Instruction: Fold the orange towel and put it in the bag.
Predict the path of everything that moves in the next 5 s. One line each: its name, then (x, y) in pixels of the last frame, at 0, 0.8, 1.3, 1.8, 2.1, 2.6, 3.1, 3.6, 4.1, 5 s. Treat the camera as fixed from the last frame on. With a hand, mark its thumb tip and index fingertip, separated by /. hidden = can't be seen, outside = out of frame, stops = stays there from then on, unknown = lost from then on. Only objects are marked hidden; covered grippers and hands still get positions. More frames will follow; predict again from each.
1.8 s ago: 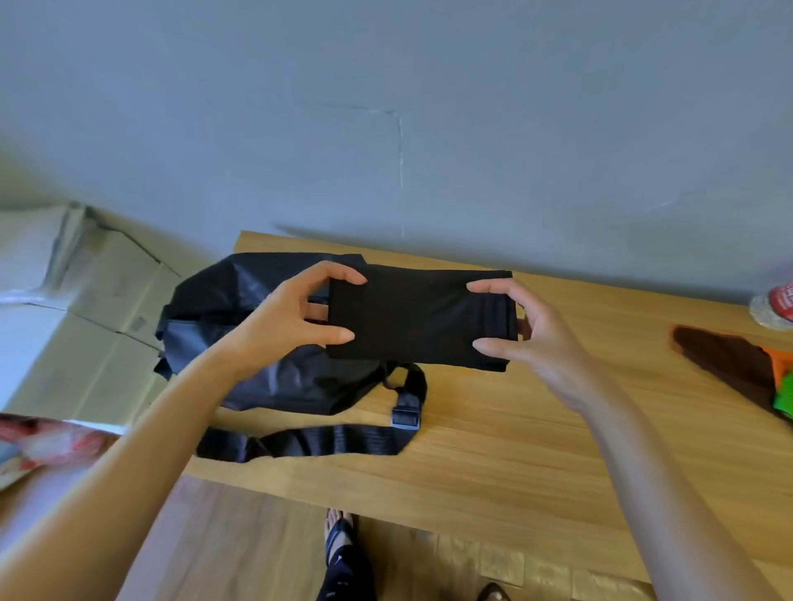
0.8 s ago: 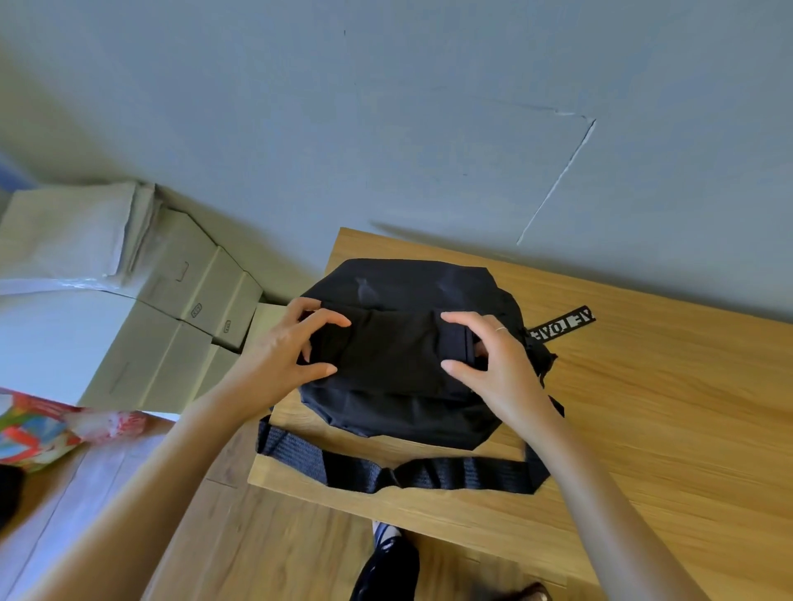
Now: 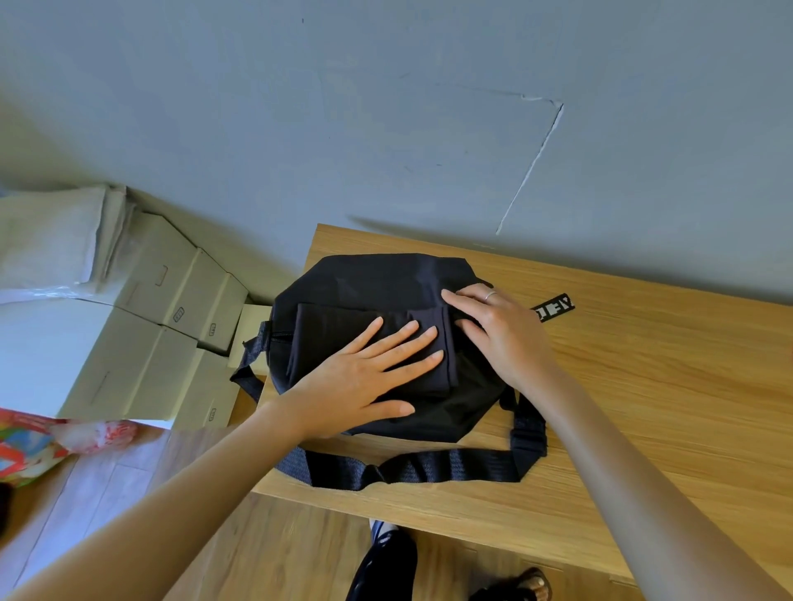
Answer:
folded black cloth: (372, 347) (376, 353) (373, 356) (358, 351) (335, 343) (319, 336) (319, 337) hidden hidden hidden
left hand: (413, 397)/(434, 347) (383, 398)/(403, 348) (350, 405)/(367, 350) (363, 361)/(360, 318) (307, 355)/(310, 330) (288, 348)/(285, 319) (295, 358)/(292, 341) (295, 357)/(295, 350) (361, 361)/(370, 330) (413, 388)/(413, 352)
right hand: (463, 320)/(447, 292) (451, 300)/(449, 262) (385, 279)/(374, 261) (377, 330)/(356, 299) (365, 373)/(342, 341) (361, 358)/(332, 320) (340, 359)/(326, 312) (322, 369)/(316, 339) (408, 353)/(399, 324) (453, 387)/(461, 370)

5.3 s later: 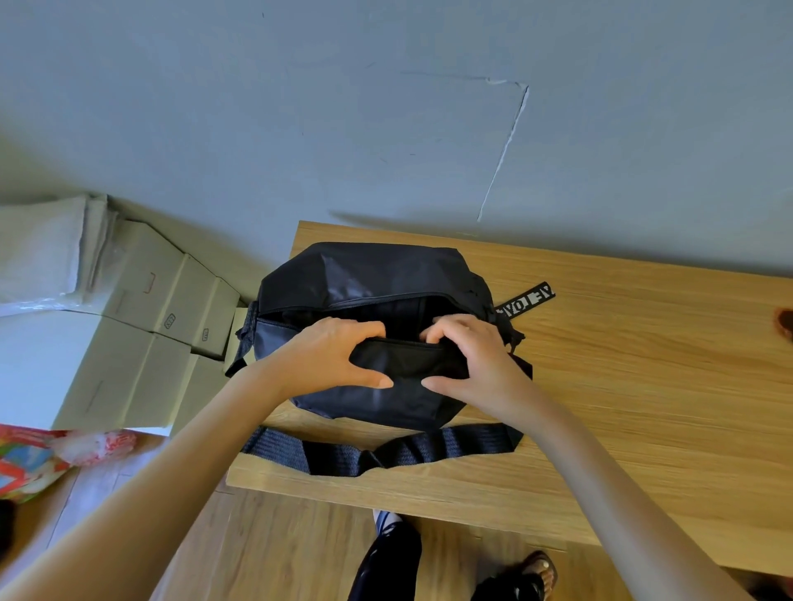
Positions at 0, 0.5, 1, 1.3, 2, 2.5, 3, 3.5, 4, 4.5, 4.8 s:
black shoulder bag: (378, 335) (344, 324) stops
orange towel with brown back: (784, 325) (784, 325) (784, 325) (784, 325) outside (779, 350) (734, 372) (719, 382) (691, 381) (681, 394) (662, 373)
left hand: (397, 380)/(384, 348) (444, 348)/(445, 314) (675, 358)/(677, 324) outside (769, 406)/(779, 374) outside outside/(773, 379) (720, 455)/(685, 400) outside (766, 462)/(757, 413) (752, 434)/(728, 389)
right hand: (422, 380)/(424, 349) (449, 361)/(443, 319) (748, 376)/(744, 340) outside outside outside outside outside outside outside outside

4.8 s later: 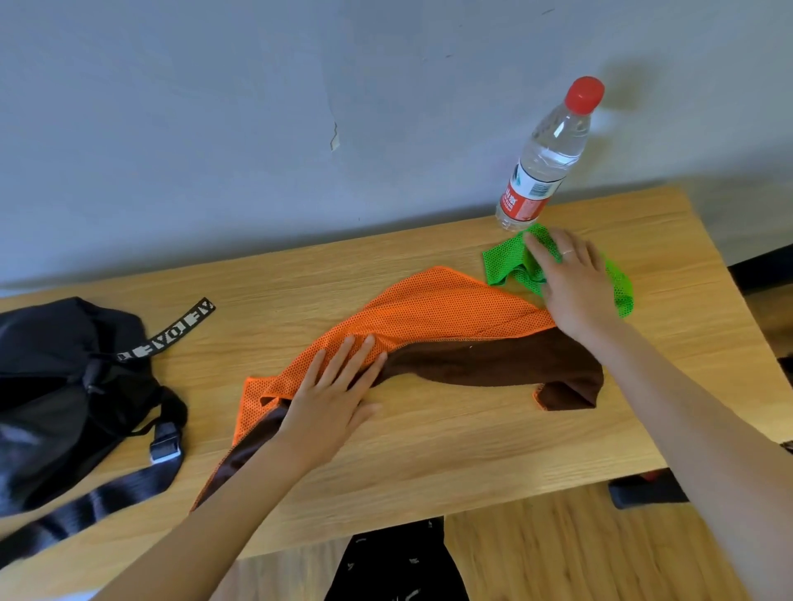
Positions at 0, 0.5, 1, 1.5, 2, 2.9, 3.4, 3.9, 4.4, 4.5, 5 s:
orange towel with brown back: (415, 335) (398, 321) (379, 334) (366, 340) (354, 314) (241, 226) (291, 312) (305, 462) (291, 452) (292, 438) (218, 475)
green mesh towel: (551, 268) (521, 297) stops
left hand: (378, 398)/(375, 355) (325, 391)/(338, 360) (280, 372)/(292, 332) (302, 382)/(304, 373) (212, 340)/(216, 331) outside outside unknown
right hand: (546, 281)/(531, 230) (404, 347)/(398, 331) (342, 364)/(338, 361) (403, 271)/(415, 259) (414, 237)/(408, 206) outside unknown

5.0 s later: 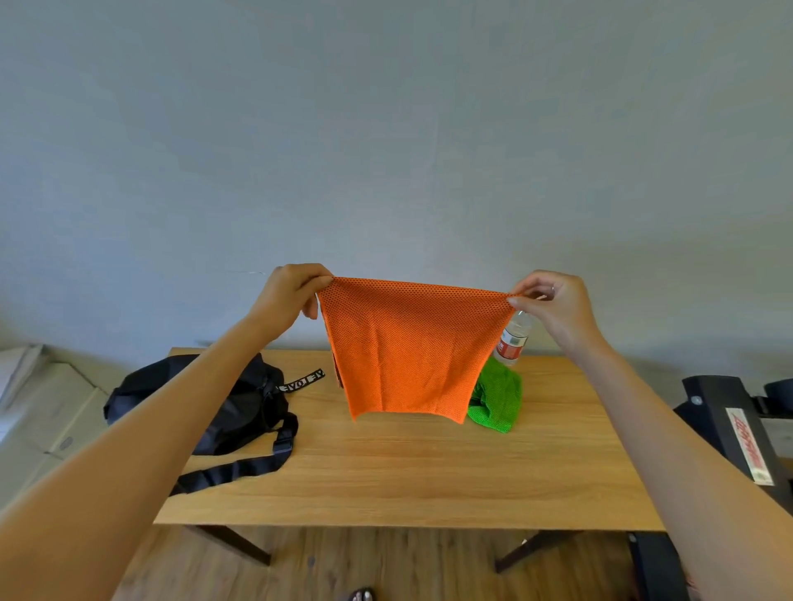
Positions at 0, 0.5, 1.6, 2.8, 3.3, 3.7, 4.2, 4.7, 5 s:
orange towel with brown back: (413, 347) (406, 367) (391, 373) (394, 399) (396, 395) (396, 395) (402, 399) (407, 403) (407, 403)
left hand: (325, 278)/(334, 291) (329, 315)/(321, 307) (330, 317)/(335, 315) (373, 464)/(372, 441) (377, 438)/(377, 437) (365, 423)/(372, 415) (364, 457)/(368, 444) (358, 467)/(358, 463) (357, 459)/(354, 454)
right hand: (507, 303)/(510, 298) (503, 314)/(505, 303) (455, 315)/(454, 303) (424, 452)/(426, 433) (438, 443)/(436, 439) (441, 427)/(442, 431) (449, 445)/(447, 437) (453, 452)/(452, 440) (453, 447)/(451, 431)

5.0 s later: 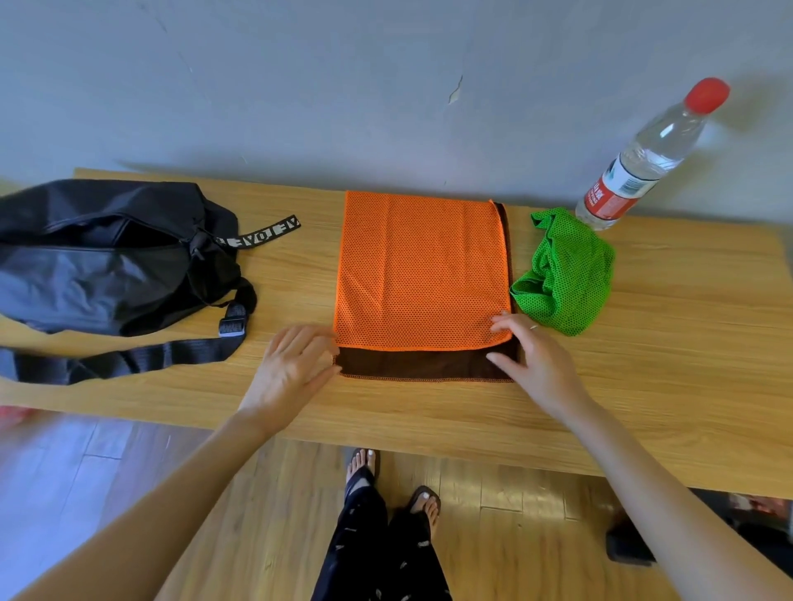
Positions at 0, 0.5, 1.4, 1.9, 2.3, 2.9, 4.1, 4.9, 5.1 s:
orange towel with brown back: (424, 283) (426, 283) (427, 289) (425, 285) (426, 281) (425, 270) (438, 159) (420, 200) (407, 268)
left hand: (335, 363)/(333, 353) (333, 342)/(340, 336) (339, 379)/(344, 369) (332, 371)/(338, 360) (334, 346)/(335, 346) (340, 342)/(339, 329) (293, 122)/(300, 116) (251, 187)/(257, 189) (261, 264)/(271, 274)
right hand: (490, 357)/(490, 331) (512, 340)/(506, 336) (509, 398)/(510, 372) (526, 381)/(509, 365) (506, 363)/(508, 362) (501, 345)/(501, 341) (569, 161)/(577, 138) (587, 204)/(598, 196) (559, 275)/(563, 277)

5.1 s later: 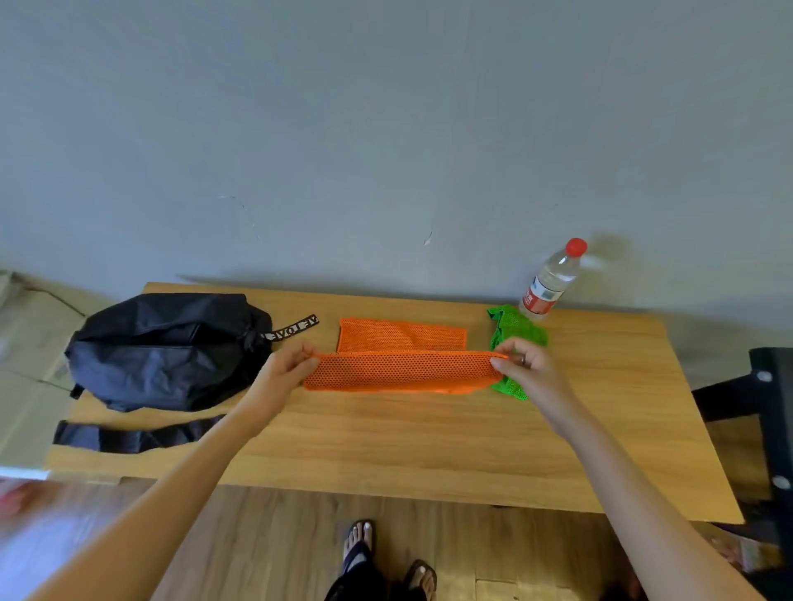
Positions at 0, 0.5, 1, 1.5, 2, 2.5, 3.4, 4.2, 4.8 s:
orange towel with brown back: (403, 359) (399, 408) (396, 397) (392, 400) (398, 376) (401, 374) (394, 364) (394, 374) (396, 385)
left hand: (316, 360)/(322, 366) (321, 401)/(326, 406) (331, 359)/(334, 356) (374, 393)/(378, 367) (382, 375)/(386, 345) (356, 334)/(353, 325) (344, 358)/(343, 352) (360, 380)/(366, 359) (368, 364)/(377, 346)
right hand: (490, 361)/(491, 363) (475, 394)/(474, 396) (450, 351)/(451, 352) (408, 389)/(404, 359) (411, 371)/(418, 339) (446, 336)/(449, 325) (451, 356)/(450, 351) (433, 380)/(418, 360) (410, 398)/(412, 385)

